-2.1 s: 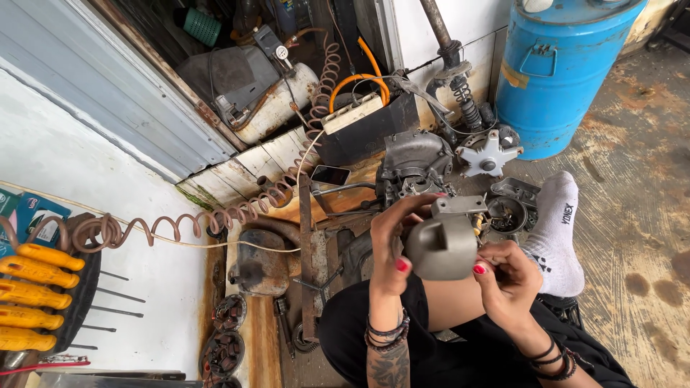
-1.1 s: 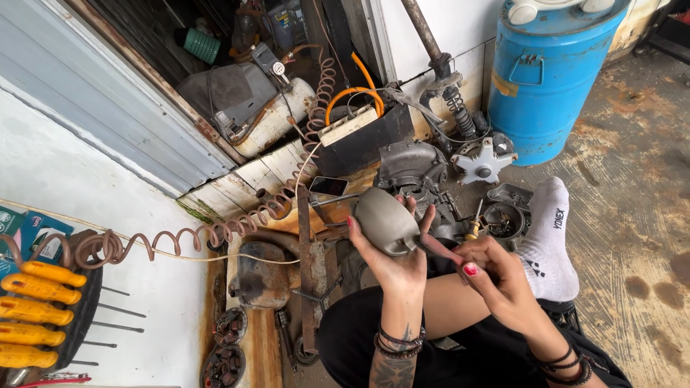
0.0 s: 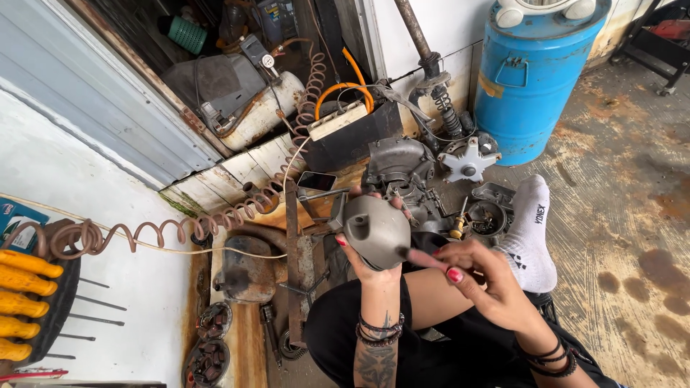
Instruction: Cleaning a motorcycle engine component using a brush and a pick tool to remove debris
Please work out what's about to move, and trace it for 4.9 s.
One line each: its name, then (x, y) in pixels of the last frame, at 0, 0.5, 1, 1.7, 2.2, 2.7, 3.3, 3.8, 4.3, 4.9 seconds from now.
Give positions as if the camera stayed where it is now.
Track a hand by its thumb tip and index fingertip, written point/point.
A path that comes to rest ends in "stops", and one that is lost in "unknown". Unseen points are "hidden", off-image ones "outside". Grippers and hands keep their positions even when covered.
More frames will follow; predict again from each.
gray metal engine component: (375, 231) (382, 236) (372, 243) (378, 240) (386, 240) (386, 242) (388, 241) (385, 242) (383, 241) (392, 243)
pink cleaning brush: (429, 262) (432, 258) (424, 271) (423, 268) (434, 265) (437, 266) (444, 258) (429, 276) (428, 274) (438, 271)
left hand: (339, 239)/(357, 191) (354, 245)/(369, 197) (331, 250)/(368, 208) (361, 242)/(373, 207) (374, 242)/(389, 206) (370, 246)/(388, 208) (369, 239)/(390, 207) (366, 239)/(387, 208) (362, 236)/(385, 209) (375, 237)/(396, 211)
right hand: (451, 271)/(439, 258) (448, 270)/(440, 270) (435, 276)/(431, 289) (437, 273)/(434, 288) (444, 271)/(441, 285) (449, 270)/(440, 284) (455, 263)/(445, 279) (439, 281)/(420, 282) (441, 278)/(417, 275) (451, 274)/(429, 272)

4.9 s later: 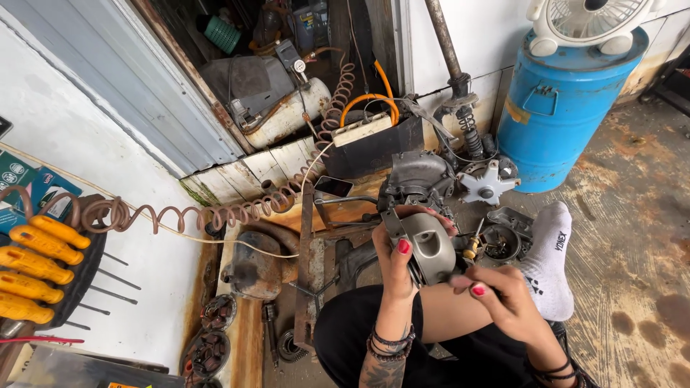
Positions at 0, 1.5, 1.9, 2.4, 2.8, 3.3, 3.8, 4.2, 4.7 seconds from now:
gray metal engine component: (424, 248) (429, 251) (421, 246) (424, 248) (426, 256) (406, 246) (384, 236) (389, 235) (392, 233)
pink cleaning brush: (463, 282) (462, 286) (454, 284) (469, 265) (474, 261) (449, 268) (436, 277) (441, 272) (445, 262)
left hand: (410, 240)/(429, 218) (409, 242)/(433, 221) (402, 237)/(424, 214) (409, 237)/(431, 217) (411, 249)/(433, 223) (370, 228)/(411, 215) (340, 219)/(383, 202) (347, 216)/(389, 199) (366, 233)/(377, 202)
right hand: (477, 286)/(451, 283) (471, 291)/(451, 308) (460, 289)/(450, 309) (480, 270)/(454, 290) (485, 262)/(483, 275) (456, 275)/(463, 285) (441, 281)/(452, 294) (446, 279)/(456, 286) (453, 270)/(463, 277)

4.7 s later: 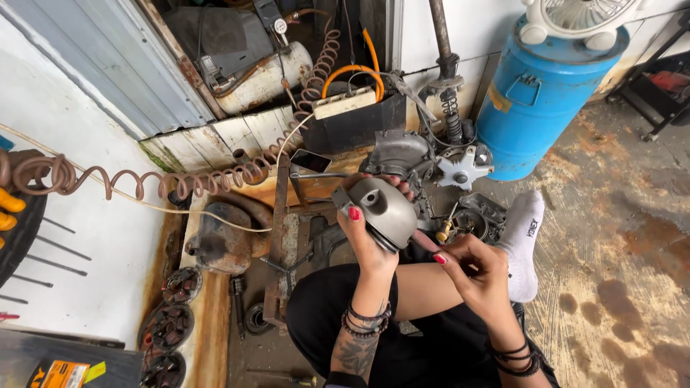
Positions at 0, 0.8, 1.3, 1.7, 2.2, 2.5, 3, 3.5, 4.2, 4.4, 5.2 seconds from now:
gray metal engine component: (383, 212) (390, 210) (392, 210) (391, 208) (393, 208) (393, 212) (396, 224) (420, 239) (428, 242) (430, 243) (423, 240)
pink cleaning brush: (430, 245) (443, 246) (444, 242) (444, 238) (456, 231) (456, 242) (463, 242) (470, 249) (479, 246) (481, 246) (467, 246)
left hand: (357, 211)/(368, 179) (354, 196)/(374, 168) (364, 201)/(382, 173) (368, 199)/(381, 172) (372, 193)/(384, 172) (372, 200)/(386, 177) (411, 245)/(387, 192) (459, 269)/(413, 209) (464, 273)/(429, 212) (466, 273)/(433, 216) (459, 274)/(423, 211)
right hand: (438, 253)/(447, 261) (447, 251)/(458, 251) (452, 245)/(455, 245) (450, 242)/(455, 240) (466, 243)/(475, 242) (466, 249)/(471, 249) (479, 252)/(472, 248) (482, 258)/(482, 256) (497, 255)/(498, 252) (500, 254)/(498, 250) (486, 255)/(483, 253)

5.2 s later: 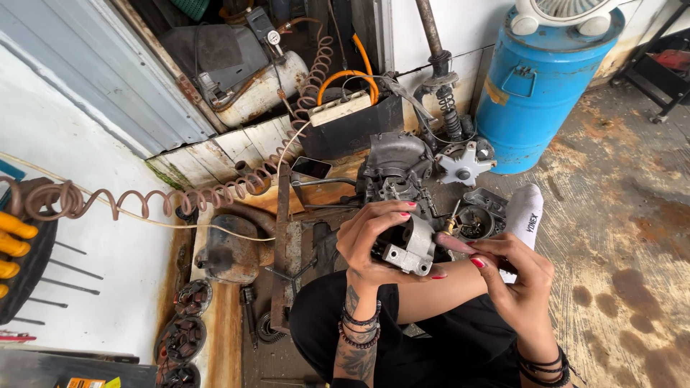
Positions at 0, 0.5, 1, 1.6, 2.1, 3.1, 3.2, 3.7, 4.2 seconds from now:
gray metal engine component: (408, 245) (403, 232) (392, 225) (389, 214) (394, 213) (394, 200) (395, 202) (382, 197) (383, 199)
pink cleaning brush: (459, 246) (458, 245) (424, 256) (418, 252) (420, 255) (418, 252) (421, 254) (408, 250) (435, 236)
left hand: (444, 276)/(406, 216) (424, 249)/(402, 202) (382, 221)/(389, 193) (358, 196)/(387, 182) (376, 197)/(393, 180) (384, 198)/(378, 178) (393, 198)/(388, 173) (352, 188)/(376, 168) (334, 193)/(371, 164)
right hand: (478, 254)/(475, 252) (469, 254)/(468, 254) (425, 264)/(420, 261) (422, 258)/(418, 259) (422, 263)/(419, 265) (422, 261)/(420, 263) (426, 261)/(423, 263) (417, 260)/(414, 264) (446, 249)/(436, 252)

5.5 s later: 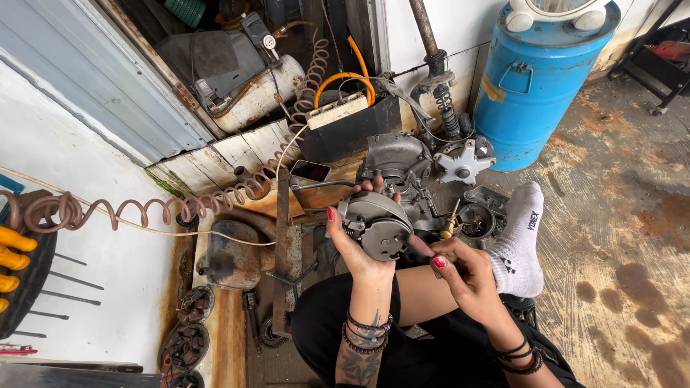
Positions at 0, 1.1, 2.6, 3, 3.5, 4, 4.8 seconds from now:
gray metal engine component: (378, 225) (378, 218) (369, 242) (377, 253) (383, 265) stops
pink cleaning brush: (424, 249) (420, 229) (423, 246) (427, 248) (433, 248) (433, 255) (434, 237)
left hand: (331, 210)/(359, 193) (335, 205)/(354, 189) (377, 291)/(357, 244) (388, 304)/(370, 264) (395, 305)/(376, 276) (368, 289)/(381, 278) (367, 287)/(378, 270)
right hand: (437, 257)/(430, 257) (437, 242)/(429, 232) (440, 252)/(428, 248) (448, 249)/(432, 252) (459, 254)/(446, 248) (463, 257)/(448, 252) (463, 244)/(450, 237)

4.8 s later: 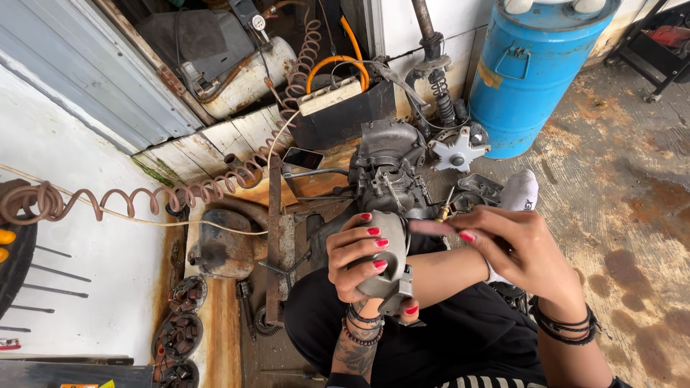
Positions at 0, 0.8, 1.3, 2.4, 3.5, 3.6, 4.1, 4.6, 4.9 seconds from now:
gray metal engine component: (385, 259) (376, 217) (377, 219) (373, 221) (386, 230) (388, 230) (394, 227) (390, 219) (390, 215)
pink cleaning brush: (436, 228) (418, 236) (426, 249) (424, 264) (437, 244) (439, 245) (442, 240) (483, 228) (433, 235)
left hand: (366, 281)/(378, 264) (336, 180)/(365, 180) (338, 189)/(363, 186) (330, 193)/(357, 188) (372, 207)/(381, 189) (377, 207)/(387, 189) (385, 202)/(396, 195) (360, 194)/(375, 192) (347, 189)/(364, 184)
right hand: (466, 236)/(452, 228) (434, 243)/(423, 243) (430, 252)/(425, 255) (424, 266)/(426, 274) (458, 253)/(448, 248) (461, 253)/(453, 249) (469, 248)/(457, 245) (468, 253)/(495, 248) (394, 256)/(419, 197)

